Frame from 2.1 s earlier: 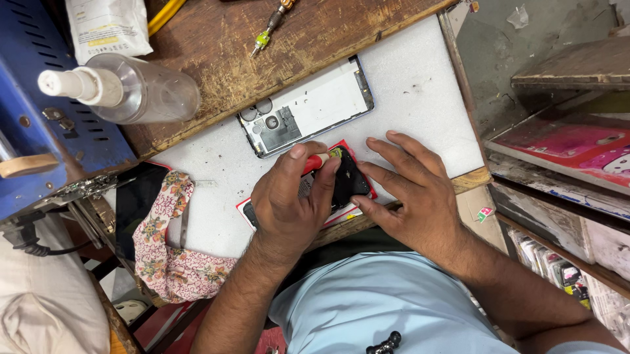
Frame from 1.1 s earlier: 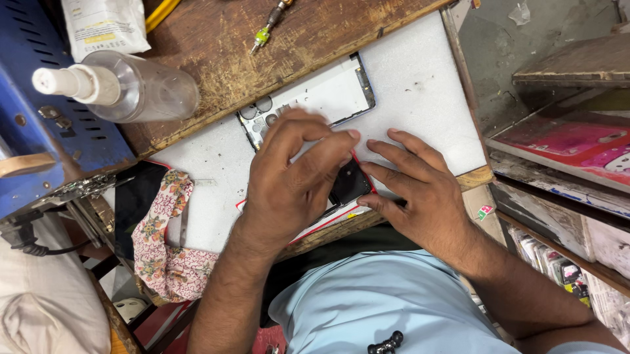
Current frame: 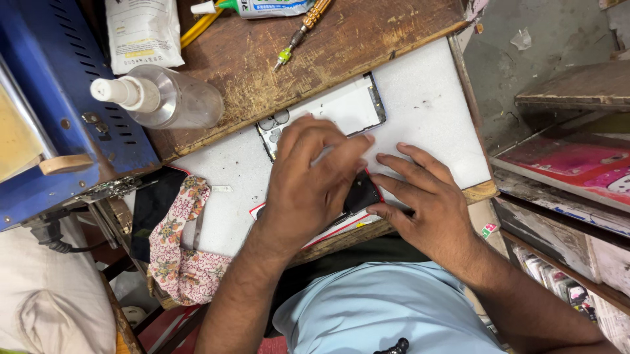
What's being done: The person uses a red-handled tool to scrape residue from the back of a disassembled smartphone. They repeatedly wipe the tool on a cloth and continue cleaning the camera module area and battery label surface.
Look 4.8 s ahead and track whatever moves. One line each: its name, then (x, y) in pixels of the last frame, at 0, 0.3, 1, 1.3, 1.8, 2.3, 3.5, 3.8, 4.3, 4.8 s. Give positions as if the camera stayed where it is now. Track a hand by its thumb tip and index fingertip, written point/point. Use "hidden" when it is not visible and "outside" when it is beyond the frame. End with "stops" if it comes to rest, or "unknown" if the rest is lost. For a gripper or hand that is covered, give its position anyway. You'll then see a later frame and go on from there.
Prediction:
red-handled screwdriver: hidden hidden hidden (363, 173) (365, 171) (245, 134) (323, 167) (321, 166) (323, 170) (335, 182)
left hand: (358, 166)/(368, 135) (366, 172)/(392, 149) (373, 179)/(396, 158) (370, 193)/(392, 171) (378, 199)/(397, 169) (267, 136)/(213, 105) (337, 175)/(304, 133) (334, 174)/(301, 133) (334, 179)/(305, 141) (345, 188)/(322, 160)

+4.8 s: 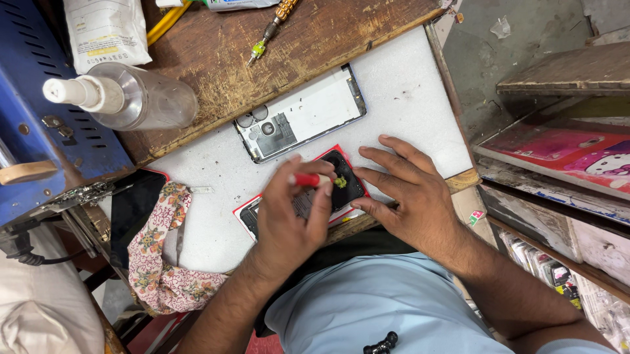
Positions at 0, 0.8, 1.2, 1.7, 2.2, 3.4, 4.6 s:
red-handled screwdriver: (315, 181) (349, 197) (353, 200) (354, 202) (353, 201) (366, 229) (222, 175)
left hand: (327, 186)/(299, 158) (357, 212)/(378, 204) (358, 217)/(380, 202) (359, 222)/(383, 208) (362, 222)/(381, 207) (345, 215)/(363, 205) (242, 176)/(184, 161)
right hand: (356, 206)/(358, 170) (369, 198)/(360, 173) (364, 196)/(358, 171) (368, 194)/(359, 172) (369, 192)/(361, 174) (356, 213)/(356, 186) (355, 219)/(357, 188)

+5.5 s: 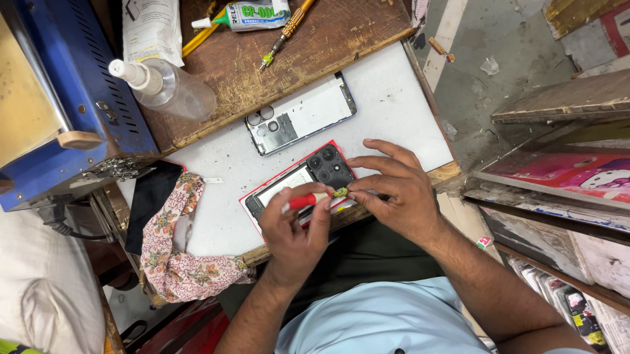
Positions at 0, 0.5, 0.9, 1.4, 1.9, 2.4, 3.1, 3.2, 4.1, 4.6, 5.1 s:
red-handled screwdriver: (313, 200) (325, 202) (331, 204) (340, 205) (293, 191) (316, 186) (355, 176) (371, 183) hidden hidden hidden
left hand: (327, 202)/(289, 187) (340, 204)/(305, 191) (347, 202)/(313, 193) (356, 204)/(326, 203) (309, 189)/(266, 180) (333, 184)/(296, 171) (372, 180)/(363, 165) (378, 201)/(386, 188) (367, 197)/(385, 172) stops
right hand: (353, 197)/(354, 189) (361, 196)/(363, 189) (362, 196)/(366, 189) (366, 194)/(369, 190) (365, 186)/(363, 159) (387, 171)/(373, 151) (393, 171)/(374, 143) (393, 174)/(373, 142) (369, 187)/(367, 153) stops

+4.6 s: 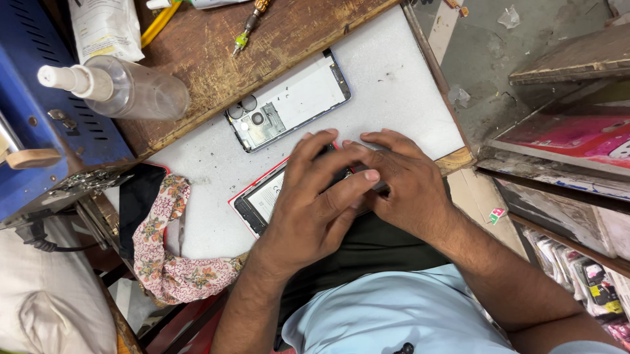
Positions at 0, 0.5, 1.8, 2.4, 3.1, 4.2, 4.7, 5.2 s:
red-handled screwdriver: hidden hidden hidden (344, 190) (225, 156) (257, 159) (274, 148) (276, 147)
left hand: (353, 202)/(366, 181) (353, 203)/(367, 179) (358, 205)/(375, 187) (358, 215)/(365, 196) (244, 156)/(184, 135) (280, 157)/(228, 133) (299, 147)/(246, 121) (299, 147)/(249, 120)

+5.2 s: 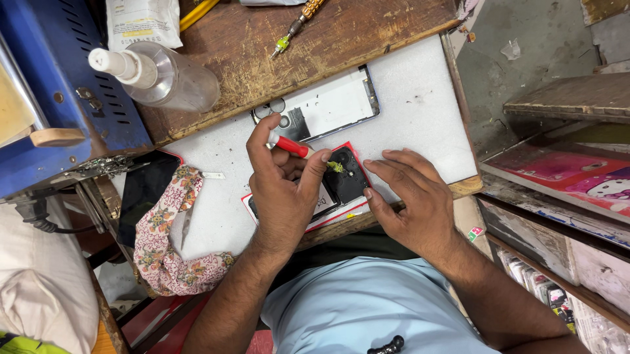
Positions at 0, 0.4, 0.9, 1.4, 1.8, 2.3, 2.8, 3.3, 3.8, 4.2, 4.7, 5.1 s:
red-handled screwdriver: (301, 150) (303, 151) (304, 152) (310, 147) (313, 151) hidden hidden hidden hidden hidden (264, 136) (266, 120)
left hand: (324, 154)/(278, 119) (325, 154)/(277, 119) (325, 155)/(280, 120) (330, 150)/(285, 115) (336, 152)/(292, 119) (359, 187)/(380, 171) (378, 184)/(392, 161) (367, 194)/(383, 175) (360, 196)/(370, 176) (358, 190)/(380, 168) (286, 138)/(242, 111) (286, 127)/(247, 92)
right hand: (368, 190)/(368, 163) (368, 189)/(370, 163) (367, 190)/(369, 162) (367, 191)/(368, 164) (369, 190)/(370, 164) outside (485, 274)/(473, 269) (409, 216)/(413, 197) (366, 199)/(370, 168) (367, 196)/(369, 169) (367, 193)/(369, 164) (372, 187)/(370, 166)

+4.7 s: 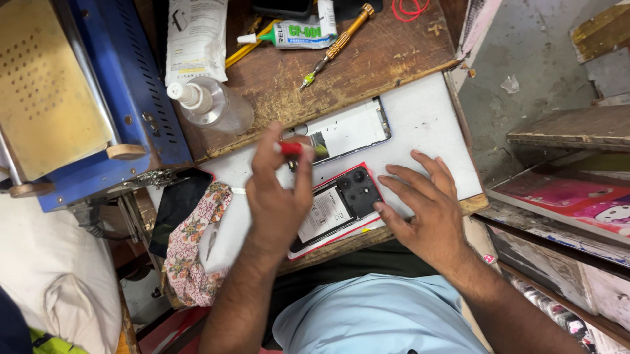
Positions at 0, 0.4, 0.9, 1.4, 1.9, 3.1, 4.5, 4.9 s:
red-handled screwdriver: (294, 149) (294, 138) (286, 196) (283, 261) (242, 303) (240, 239) (252, 226) (254, 220)
left hand: (311, 153)/(279, 128) (309, 145)/(280, 113) (300, 204)/(257, 170) (303, 259)/(256, 257) (266, 291)/(227, 301) (263, 226)/(218, 236) (261, 229)/(246, 215) (261, 227)/(247, 209)
right hand: (380, 206)/(382, 180) (385, 200)/(383, 181) (353, 221)/(352, 198) (332, 241)/(332, 239) (299, 277)/(284, 239) (318, 251)/(303, 238) stops

